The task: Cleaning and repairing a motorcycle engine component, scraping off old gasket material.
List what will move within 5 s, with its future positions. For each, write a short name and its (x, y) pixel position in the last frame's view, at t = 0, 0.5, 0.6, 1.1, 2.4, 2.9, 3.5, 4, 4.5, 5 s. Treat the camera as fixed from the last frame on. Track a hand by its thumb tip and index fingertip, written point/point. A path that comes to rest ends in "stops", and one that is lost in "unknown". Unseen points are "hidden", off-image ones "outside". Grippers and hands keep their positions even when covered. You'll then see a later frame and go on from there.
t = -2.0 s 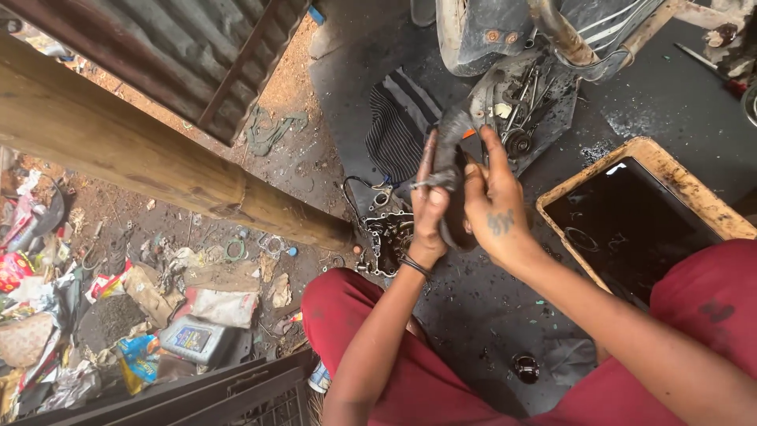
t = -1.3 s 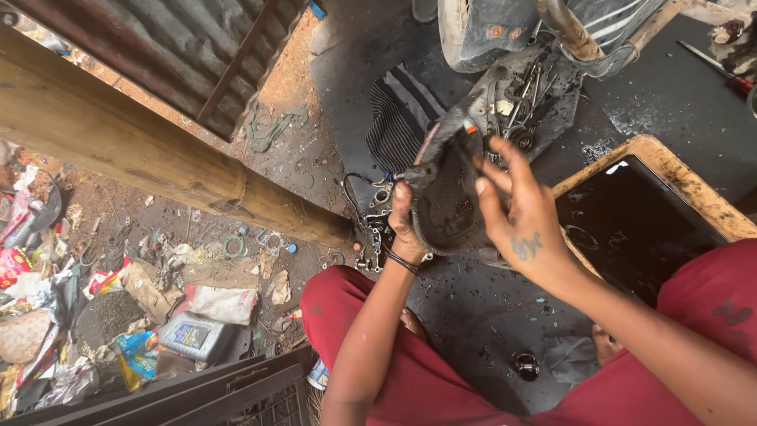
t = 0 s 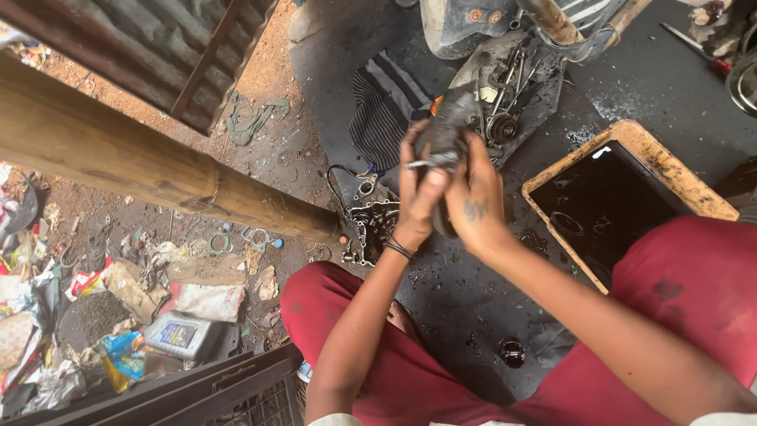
greasy grey metal engine cover: (447, 148) (407, 160) (410, 156) (435, 170) (408, 186) (408, 179) (407, 181) (412, 177) stops
flat steel scraper blade: (454, 143) (438, 146) (435, 159) (469, 197) (470, 202) (466, 197) (463, 194) (452, 191) (471, 188) (460, 189)
left hand: (435, 177)/(422, 118) (347, 154)/(378, 106) (347, 153)/(379, 117) (356, 152)/(391, 143) (352, 175)/(398, 112) (354, 172)/(398, 115) (348, 165)/(395, 117) (354, 159)/(397, 114) (350, 161)/(392, 111) (349, 169)/(397, 114)
right hand: (450, 155)/(454, 128) (461, 164)/(461, 136) (453, 182)/(453, 151) (472, 227)/(462, 154) (485, 213)/(466, 165) (480, 206)/(463, 157) (474, 205)/(461, 154) (464, 199)/(455, 137) (480, 196)/(484, 123) (467, 196)/(472, 116)

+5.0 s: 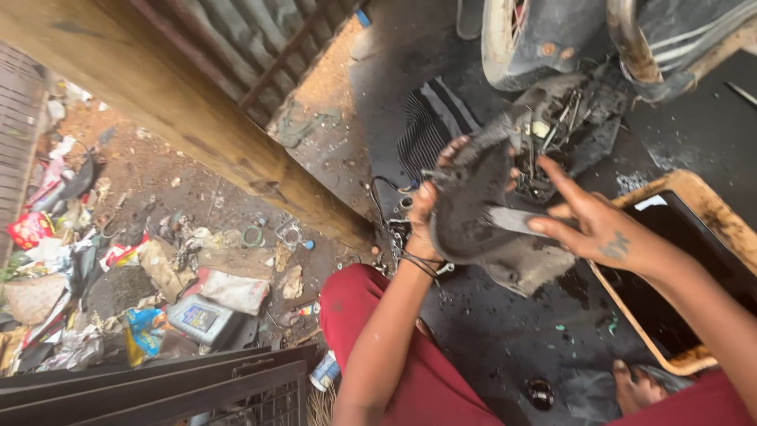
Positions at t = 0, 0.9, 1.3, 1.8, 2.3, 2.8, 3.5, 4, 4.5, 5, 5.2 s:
greasy grey metal engine cover: (483, 201) (486, 196) (507, 189) (491, 187) (486, 179) (477, 183) (481, 194) (485, 190) (492, 188) (499, 187) (499, 182)
flat steel scraper blade: (518, 220) (511, 237) (520, 232) (493, 233) (493, 244) (492, 256) (484, 257) (486, 258) (493, 265) (502, 234) (503, 230)
left hand: (425, 185)/(472, 140) (463, 219)/(459, 148) (492, 227)/(475, 146) (478, 219)/(445, 138) (477, 204)/(452, 131) (445, 196)/(445, 128) (448, 196)/(455, 136) (454, 200)/(455, 135) (472, 221)/(460, 134) (476, 225)/(462, 134) (482, 225)/(459, 134)
right hand: (527, 228)/(538, 153) (517, 243)/(528, 187) (527, 242)/(541, 207) (506, 239)/(509, 218) (503, 226)/(517, 201) (495, 256)/(508, 219) (490, 257)/(500, 226) (491, 258)/(500, 227) (501, 256)/(509, 226) (508, 229)/(513, 204) (507, 232)/(512, 208)

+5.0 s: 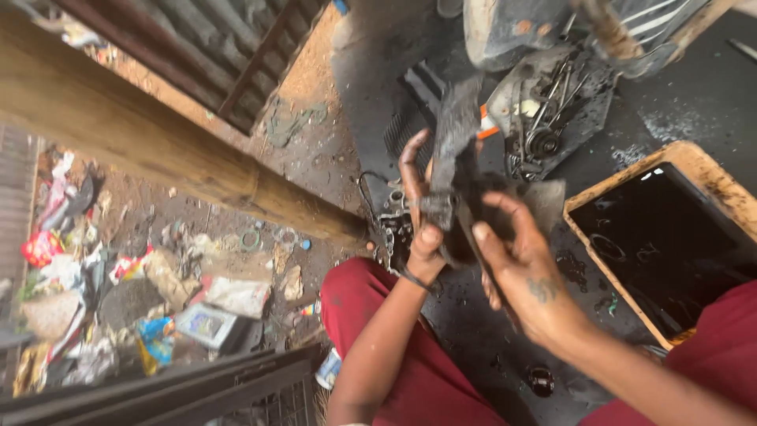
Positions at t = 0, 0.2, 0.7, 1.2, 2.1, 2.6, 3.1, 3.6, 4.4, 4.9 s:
greasy grey metal engine cover: (459, 189) (459, 184) (455, 187) (467, 186) (455, 184) (458, 175) (459, 177) (470, 177) (468, 180) (453, 225)
flat steel scraper blade: (472, 234) (473, 230) (469, 237) (476, 216) (479, 245) (469, 240) (472, 242) (486, 221) (488, 196) (566, 173)
left hand: (431, 234)/(421, 133) (437, 235)/(418, 134) (438, 238)/(413, 137) (446, 231)/(428, 138) (401, 219)/(421, 119) (416, 214)/(413, 119) (435, 222)/(414, 124) (460, 226)/(424, 121) (440, 212)/(427, 130) (425, 162)/(458, 156)
right hand: (476, 230)/(484, 201) (475, 234)/(483, 205) (480, 225)/(500, 196) (482, 200)/(491, 177) (484, 240)/(497, 210) (472, 227)/(494, 194) (478, 226)/(494, 198) (490, 199)/(499, 175) (497, 171)/(513, 146) (574, 190)/(604, 114)

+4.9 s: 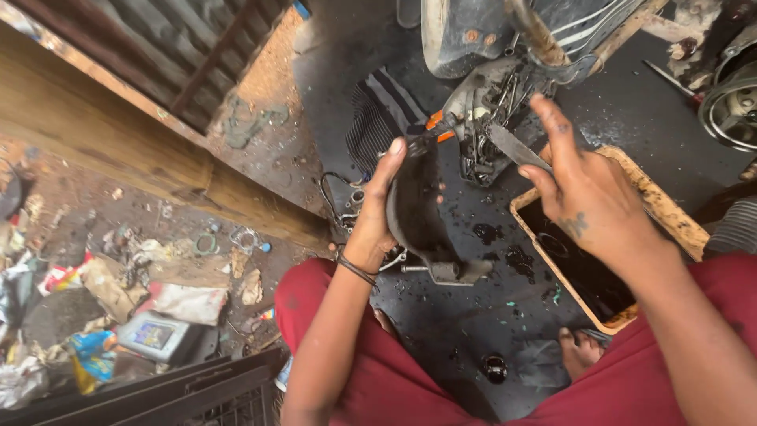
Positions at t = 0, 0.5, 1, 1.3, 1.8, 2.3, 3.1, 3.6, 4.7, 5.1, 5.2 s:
greasy grey metal engine cover: (420, 207) (422, 244) (410, 264) (413, 263) (417, 259) (439, 245) (412, 228) (383, 216) (355, 233) (336, 245) (327, 249)
flat steel scraper blade: (518, 151) hidden hidden hidden hidden (477, 234) (488, 246) (474, 230) (484, 271) (494, 308) (511, 290)
left hand: (391, 146)/(423, 143) (404, 167)/(440, 173) (404, 205)/(414, 178) (416, 225)/(410, 171) (413, 232)/(405, 166) (432, 261)/(410, 159) (384, 214)/(378, 151) (331, 188)/(351, 148) (296, 237)/(313, 171) (273, 256)/(282, 197) (272, 262)/(281, 199)
right hand: (526, 168)/(547, 96) (522, 210)/(482, 164) (494, 239)/(458, 193) (506, 252)/(472, 198) (503, 282)/(453, 225) (499, 256)/(485, 198) (508, 258)/(515, 195) (537, 270)/(506, 218) (511, 280)/(505, 232) (511, 311)/(509, 273) (534, 310)/(535, 267)

